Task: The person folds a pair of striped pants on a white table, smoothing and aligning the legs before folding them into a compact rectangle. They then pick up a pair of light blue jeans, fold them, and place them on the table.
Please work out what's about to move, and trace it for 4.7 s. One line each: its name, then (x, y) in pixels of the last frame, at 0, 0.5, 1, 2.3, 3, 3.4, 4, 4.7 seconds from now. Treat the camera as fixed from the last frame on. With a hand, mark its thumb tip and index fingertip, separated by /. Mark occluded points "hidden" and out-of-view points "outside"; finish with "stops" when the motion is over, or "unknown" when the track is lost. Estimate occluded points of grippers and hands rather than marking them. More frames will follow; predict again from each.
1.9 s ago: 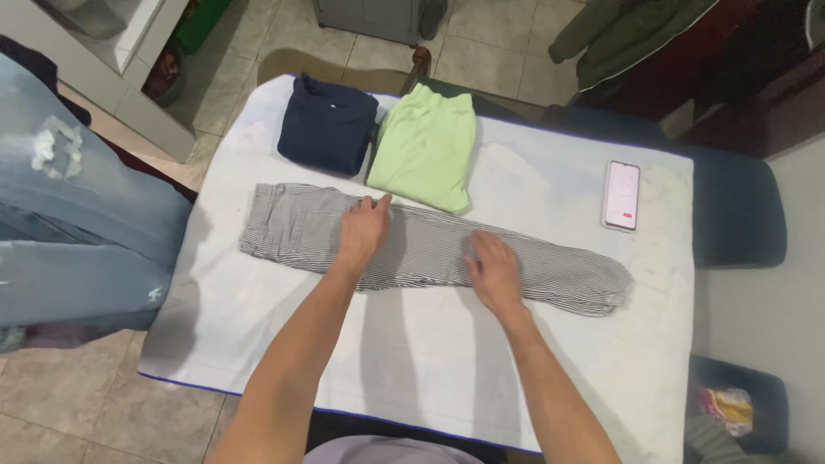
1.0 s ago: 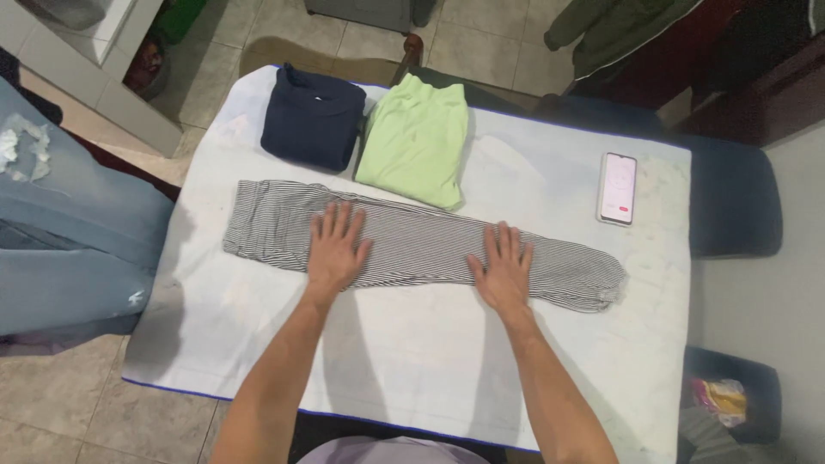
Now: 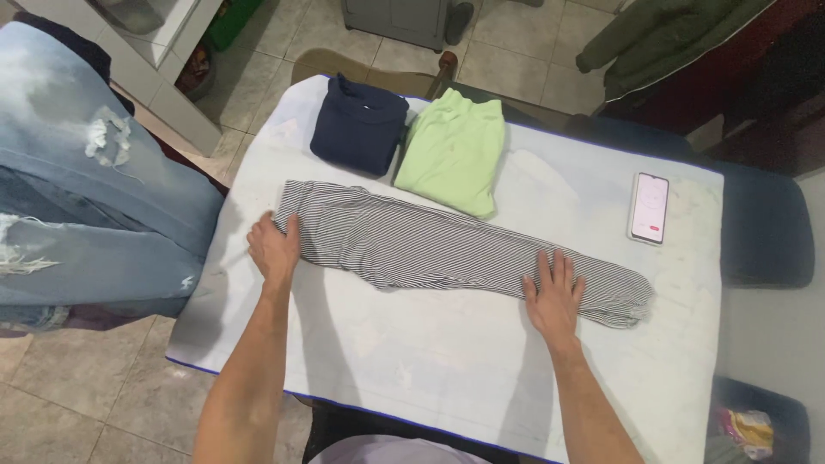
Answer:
left hand: (295, 215)/(272, 214) (282, 213)/(272, 212) (392, 291)/(397, 288) (387, 297)/(390, 291) (386, 297)/(389, 292) (385, 295)/(388, 292) (400, 283)/(395, 287) (408, 215)/(404, 208)
right hand: (526, 277)/(541, 254) (524, 276)/(539, 254) (460, 288)/(469, 258) (630, 303)/(639, 304) (627, 311)/(638, 307) (609, 299)/(637, 277) (500, 260)/(502, 239) (507, 244)/(508, 232)

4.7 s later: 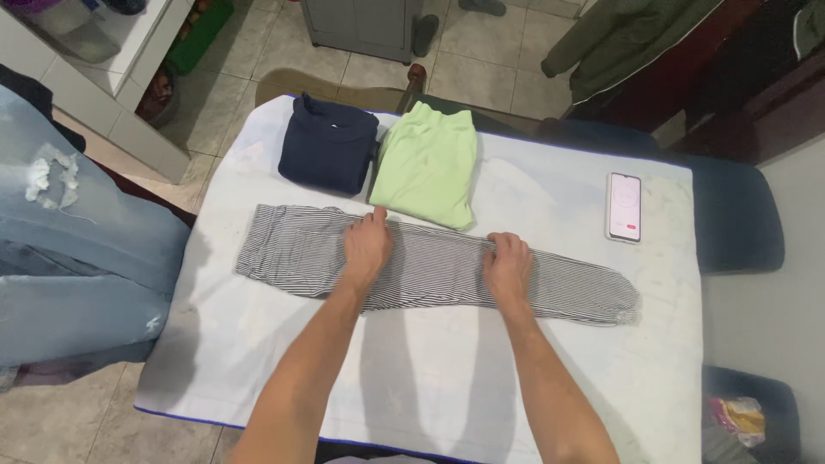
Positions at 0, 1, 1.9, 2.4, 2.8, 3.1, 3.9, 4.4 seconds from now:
black and white striped pants: (432, 266) (424, 269) (426, 268) (400, 265) (417, 266) (424, 265) (428, 269) (414, 265)
left hand: (386, 230)/(382, 222) (318, 248)/(322, 222) (244, 252)/(227, 241) (352, 256)/(346, 226) (348, 262)/(336, 228) (382, 306)/(394, 283) (369, 315)/(394, 286) (368, 314)/(393, 288)
right hand: (489, 251)/(489, 239) (478, 279)/(500, 253) (481, 279)/(501, 256) (399, 273)/(413, 244) (472, 278)/(490, 252) (556, 297)/(573, 276) (604, 288)/(643, 293) (553, 271)/(564, 278)

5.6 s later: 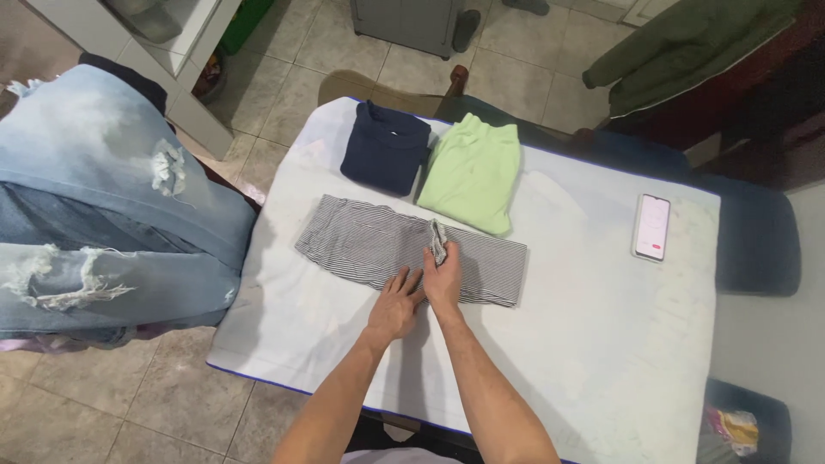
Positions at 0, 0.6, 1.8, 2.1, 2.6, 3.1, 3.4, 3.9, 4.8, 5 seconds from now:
black and white striped pants: (410, 247) (392, 252) (420, 254) (419, 254) (427, 253) (419, 255) (413, 253) (419, 258) (412, 258) (411, 259)
left hand: (415, 307)/(428, 290) (399, 321)/(409, 300) (398, 247)/(401, 231) (395, 253)/(391, 240) (417, 271)/(423, 269) (466, 269)/(471, 247) (464, 268)/(463, 240) (422, 253)/(415, 223) (324, 229)/(303, 214) (312, 237)/(306, 241)
right hand: (426, 247)/(436, 250) (398, 257)/(410, 252) (509, 287)/(512, 287) (496, 291)/(511, 280) (504, 304)/(504, 300) (470, 272)/(472, 249) (464, 268)/(478, 243) (469, 274)/(487, 248) stops

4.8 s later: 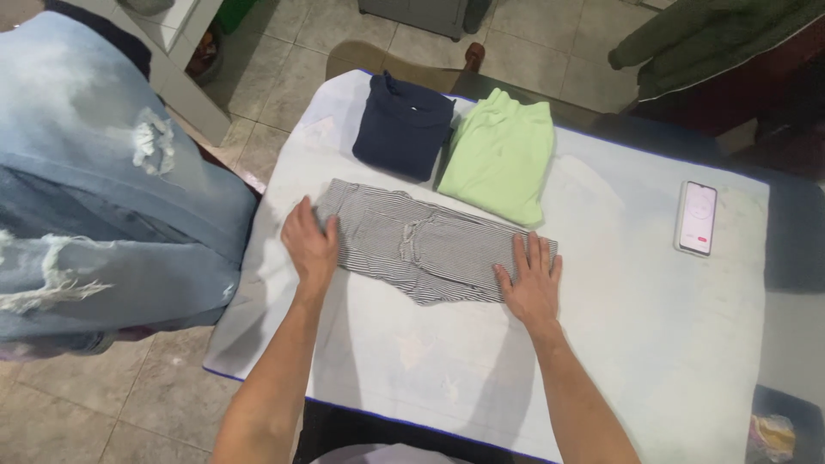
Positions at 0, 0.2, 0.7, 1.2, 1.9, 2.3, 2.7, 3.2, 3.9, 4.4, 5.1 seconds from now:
left hand: (331, 215)/(307, 198) (317, 224)/(310, 229) (317, 218)/(309, 226) (378, 205)/(390, 190) (370, 194)/(362, 181) (444, 242)/(443, 219) (445, 255)/(439, 226) (442, 256)/(432, 224) (437, 241)/(430, 219) (439, 241)/(432, 221) (456, 229)/(431, 223)
right hand: (495, 264)/(515, 237) (495, 265)/(516, 239) (495, 265)/(516, 237) (497, 265)/(516, 237) (497, 264)/(517, 236) (495, 264)/(515, 237) (450, 265)/(459, 235) (507, 273)/(525, 245) (540, 276)/(562, 265) (560, 282)/(565, 274) (540, 303)/(559, 273)

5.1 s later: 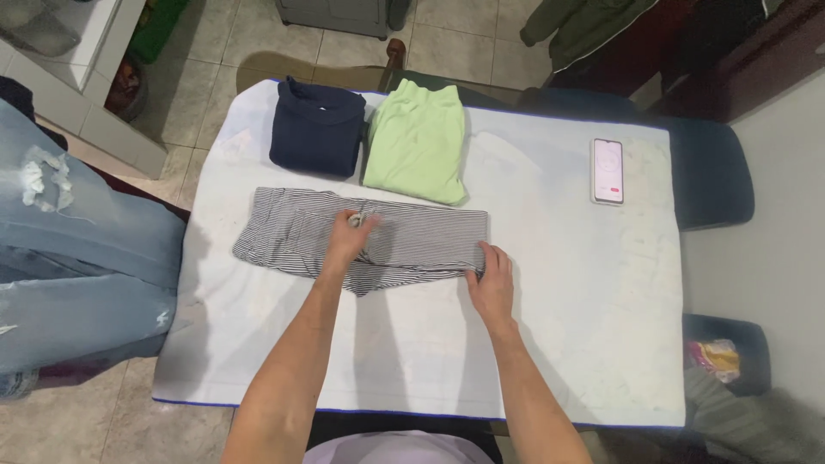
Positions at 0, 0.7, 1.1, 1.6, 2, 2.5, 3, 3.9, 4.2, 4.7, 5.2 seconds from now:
black and white striped pants: (376, 241) (384, 233) (374, 239) (372, 242) (380, 238) (379, 237) (360, 230) (304, 224) (302, 230) (295, 232) (249, 244)
left hand: (380, 217)/(360, 216) (398, 194)/(396, 186) (373, 216)/(366, 205) (363, 229)/(346, 207) (382, 253)/(382, 229) (385, 261)/(378, 231) (378, 265)/(375, 234) (361, 288)/(360, 279) (346, 287)/(344, 274) (260, 255)/(264, 250) (238, 249)/(271, 246)
right hand: (470, 273)/(482, 242) (380, 256)/(390, 252) (414, 252)/(424, 252) (427, 267)/(439, 273) (477, 274)/(482, 268) (465, 254)/(473, 250) (422, 234)/(426, 226) (275, 220)/(286, 230) (250, 229)/(250, 224) (324, 235)/(360, 216) (231, 306)/(212, 267)

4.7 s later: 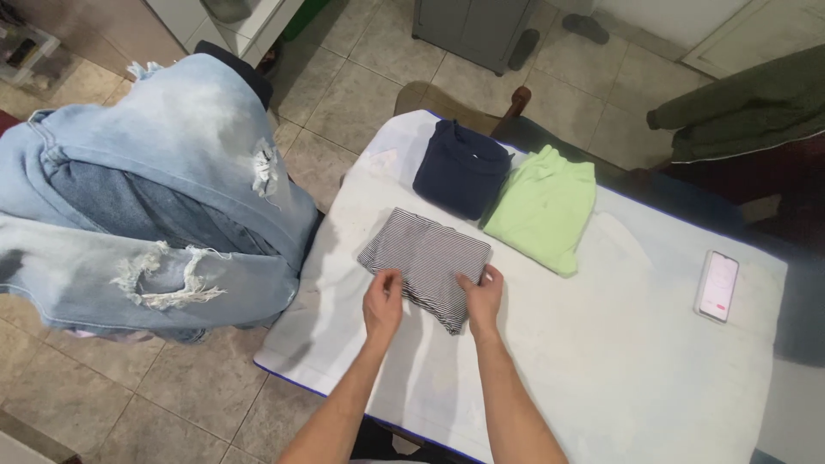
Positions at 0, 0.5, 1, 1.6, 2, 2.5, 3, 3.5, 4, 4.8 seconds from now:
black and white striped pants: (429, 264) (398, 268) (451, 299) (533, 357) (552, 294) (564, 203) (555, 205) (562, 191) (568, 191) (562, 188)
left hand: (399, 277)/(400, 272) (374, 262)/(393, 264) (408, 280)/(435, 281) (492, 333)/(501, 304) (523, 294)/(514, 252) (535, 196)/(523, 172) (538, 186)/(505, 186) (539, 169)/(517, 179) (536, 184)/(522, 167) (520, 197)/(535, 184)
right hand: (453, 274)/(484, 264) (396, 331)/(388, 291) (504, 359)/(537, 328) (577, 365)/(586, 353) (586, 301)/(585, 299) (595, 208)/(596, 207) (587, 194)/(601, 211) (597, 181)/(601, 191) (549, 166)/(568, 144) (559, 169)/(570, 151)

